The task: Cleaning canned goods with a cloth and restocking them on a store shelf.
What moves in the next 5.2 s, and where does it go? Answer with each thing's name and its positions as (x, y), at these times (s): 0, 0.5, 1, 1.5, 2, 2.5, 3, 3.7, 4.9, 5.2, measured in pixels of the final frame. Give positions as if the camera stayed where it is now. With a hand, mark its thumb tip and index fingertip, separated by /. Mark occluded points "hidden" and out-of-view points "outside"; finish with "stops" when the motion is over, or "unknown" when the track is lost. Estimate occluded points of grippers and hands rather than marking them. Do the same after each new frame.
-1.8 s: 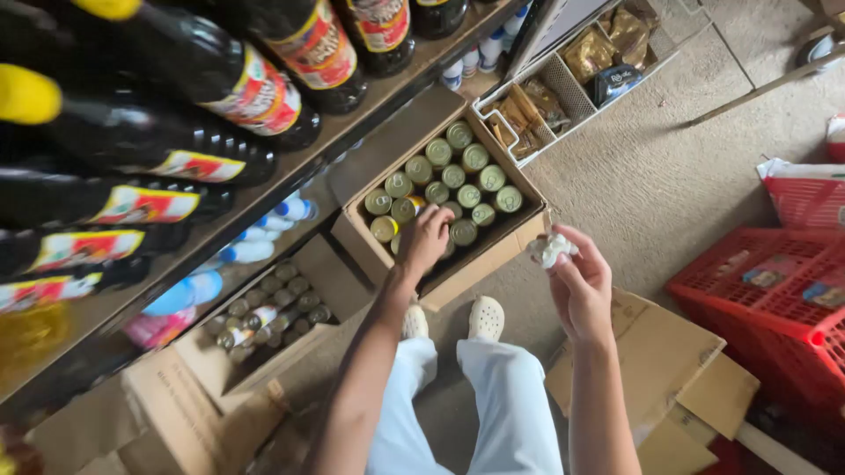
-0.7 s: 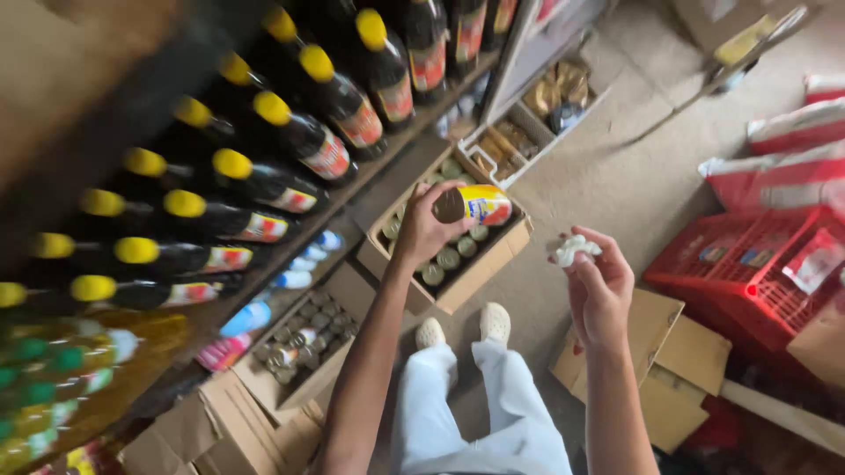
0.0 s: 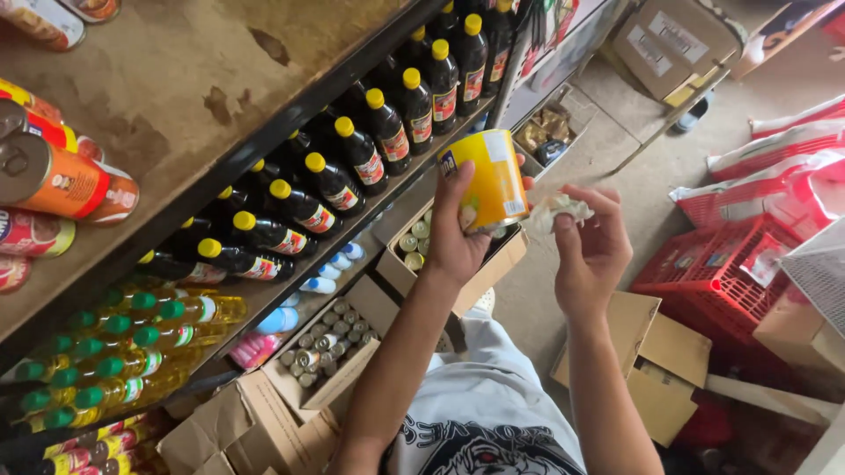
yellow corned beef can with loose label: (485, 181) (525, 118) (541, 79) (553, 77) (534, 76) (539, 74) (556, 88) (489, 87) (547, 81) (547, 79)
small white cloth: (557, 212) (572, 145) (573, 123) (574, 104) (575, 86) (593, 78) (577, 86) (555, 98) (602, 119) (609, 115)
left hand: (467, 165)/(484, 148) (561, 115)/(495, 69) (554, 88)/(522, 55) (558, 87)/(533, 51) (560, 85)/(514, 56) (534, 86)/(517, 60) (532, 80)/(523, 63) (459, 92)/(472, 68) (529, 91)/(507, 55) (523, 91)/(511, 57)
right hand: (560, 215)/(572, 192) (563, 148)/(557, 124) (578, 79)/(537, 79) (609, 76)/(560, 62) (607, 81)/(561, 70) (573, 81)/(584, 35) (615, 65)/(596, 51) (534, 94)/(526, 80) (563, 111)/(584, 79) (565, 109)/(588, 79)

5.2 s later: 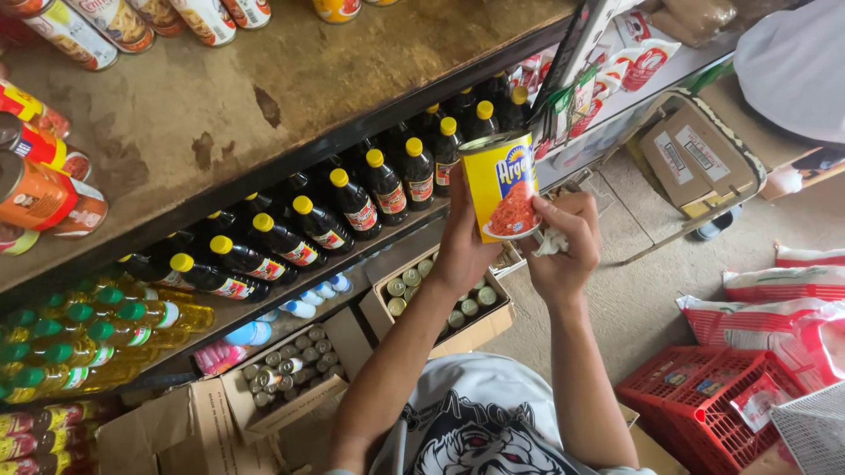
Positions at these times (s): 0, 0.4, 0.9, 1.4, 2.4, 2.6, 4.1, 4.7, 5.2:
yellow corned beef can with loose label: (502, 187) (506, 177) (490, 177) (497, 171) (526, 182) (513, 181) (496, 203) (503, 177) (500, 178)
small white cloth: (551, 237) (543, 235) (534, 225) (538, 214) (546, 189) (513, 223) (522, 176) (494, 222) (493, 220)
left hand: (475, 194)/(477, 155) (471, 182)/(485, 151) (477, 183)/(462, 154) (484, 179)/(475, 149) (495, 177)/(522, 161) (474, 178)/(508, 166) (459, 184)/(491, 176) (470, 187)/(471, 176) (460, 183)/(480, 174)
right hand: (513, 219)/(537, 199) (519, 219)/(529, 189) (516, 234)/(492, 203) (504, 223)/(497, 222) (553, 182)/(547, 179) (515, 229)/(505, 230) (526, 178)/(520, 179) (497, 237)/(491, 237) (500, 228)/(499, 232)

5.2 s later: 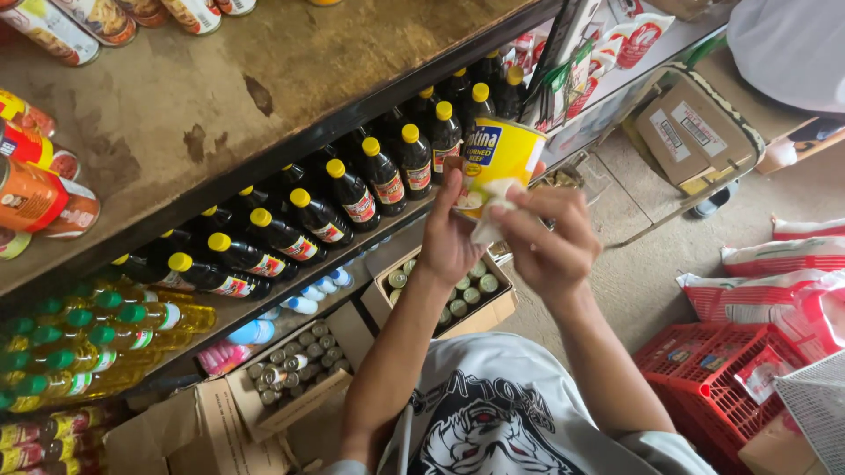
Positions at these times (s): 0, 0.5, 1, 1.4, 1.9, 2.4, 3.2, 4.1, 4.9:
yellow corned beef can with loose label: (498, 166) (492, 167) (491, 187) (496, 186) (506, 200) (505, 212) (528, 208) (562, 208) (550, 177)
small white cloth: (494, 208) (492, 205) (508, 176) (516, 169) (546, 164) (557, 181) (581, 191) (603, 206) (566, 198)
left hand: (459, 174)/(478, 164) (471, 176)/(479, 158) (481, 174)/(495, 162) (492, 177)/(499, 157) (507, 185)/(512, 168) (510, 203)/(514, 178) (518, 220)/(519, 171) (556, 247)/(577, 170) (566, 201)/(557, 137)
right hand: (502, 216)/(501, 220) (497, 210)/(490, 212) (515, 189)/(507, 193) (522, 180)/(515, 181) (552, 172)/(544, 166) (555, 192)/(552, 183) (576, 198)/(586, 181) (605, 189)/(600, 177) (561, 205)/(556, 213)

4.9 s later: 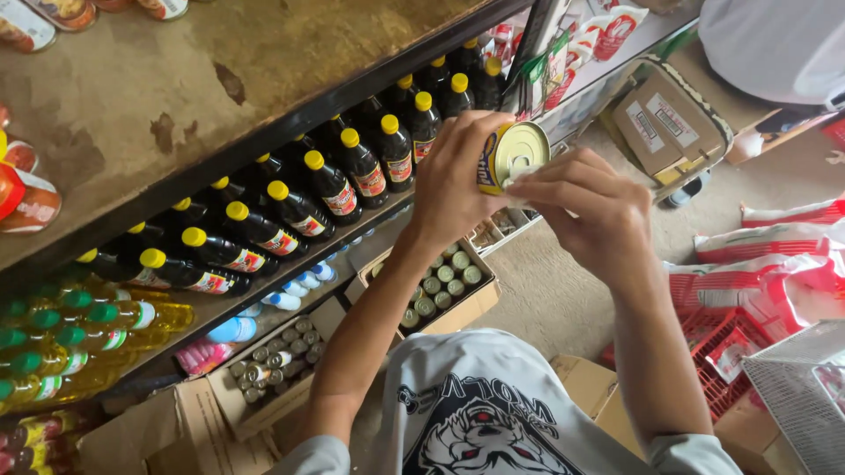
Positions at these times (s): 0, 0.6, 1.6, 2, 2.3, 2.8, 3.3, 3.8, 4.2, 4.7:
yellow corned beef can with loose label: (511, 158) (528, 179) (568, 179) (595, 209) (580, 181) (513, 147) (483, 149) (449, 120) (453, 129) (447, 111)
small white cloth: (523, 178) (559, 162) (593, 194) (637, 184) (595, 197) (541, 167) (490, 155) (518, 130) (487, 151) (479, 153)
left hand: (529, 183)/(515, 117) (524, 196)/(539, 138) (569, 196)/(588, 139) (594, 227)/(620, 167) (576, 206)/(597, 142) (524, 162)/(509, 101) (501, 170)/(480, 104) (423, 97)/(463, 99) (439, 107)/(467, 105) (449, 83)/(473, 81)
right hand: (519, 185)/(513, 193) (557, 158)/(555, 154) (588, 187)/(590, 181) (624, 185)/(625, 176) (588, 204)/(590, 192) (533, 168)/(531, 167) (489, 156)/(481, 159) (519, 132)/(519, 130) (480, 146)/(476, 168) (479, 153)/(474, 166)

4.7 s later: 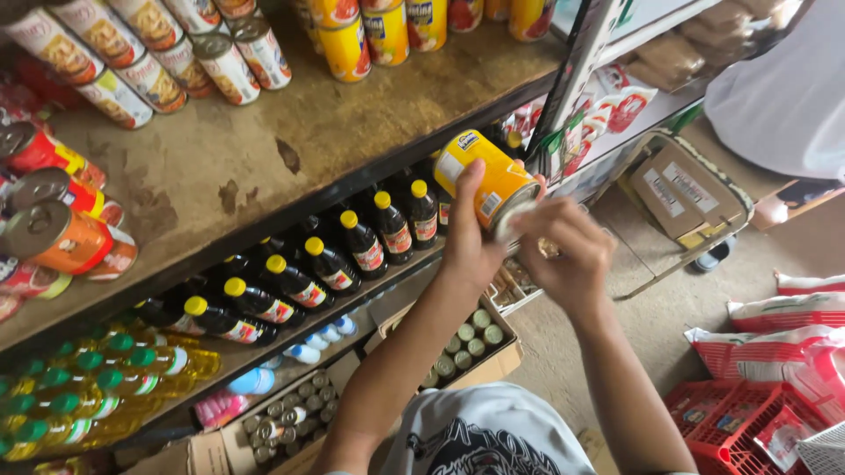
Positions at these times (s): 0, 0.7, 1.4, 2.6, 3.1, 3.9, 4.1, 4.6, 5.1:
yellow corned beef can with loose label: (486, 182) (480, 33) (482, 28) (509, 13) stops
small white cloth: (516, 220) (510, 85) (488, 69) (498, 56) (549, 114) (574, 334) (559, 341) (514, 336) (508, 355)
left hand: (488, 160)/(507, 156) (508, 45)/(455, 3) (497, 31)/(456, 6) (491, 41)/(472, 37) (551, 128)/(560, 103) (533, 325)/(539, 310) (492, 314)/(497, 305) (467, 342)/(469, 331) (465, 358)/(474, 340)
right hand: (516, 220)/(513, 232) (508, 89)/(506, 75) (489, 63)/(491, 54) (496, 55)/(496, 41) (562, 110)/(568, 90) (569, 341)/(585, 326) (556, 345)/(570, 330) (514, 343)/(517, 329) (507, 360)/(511, 349)

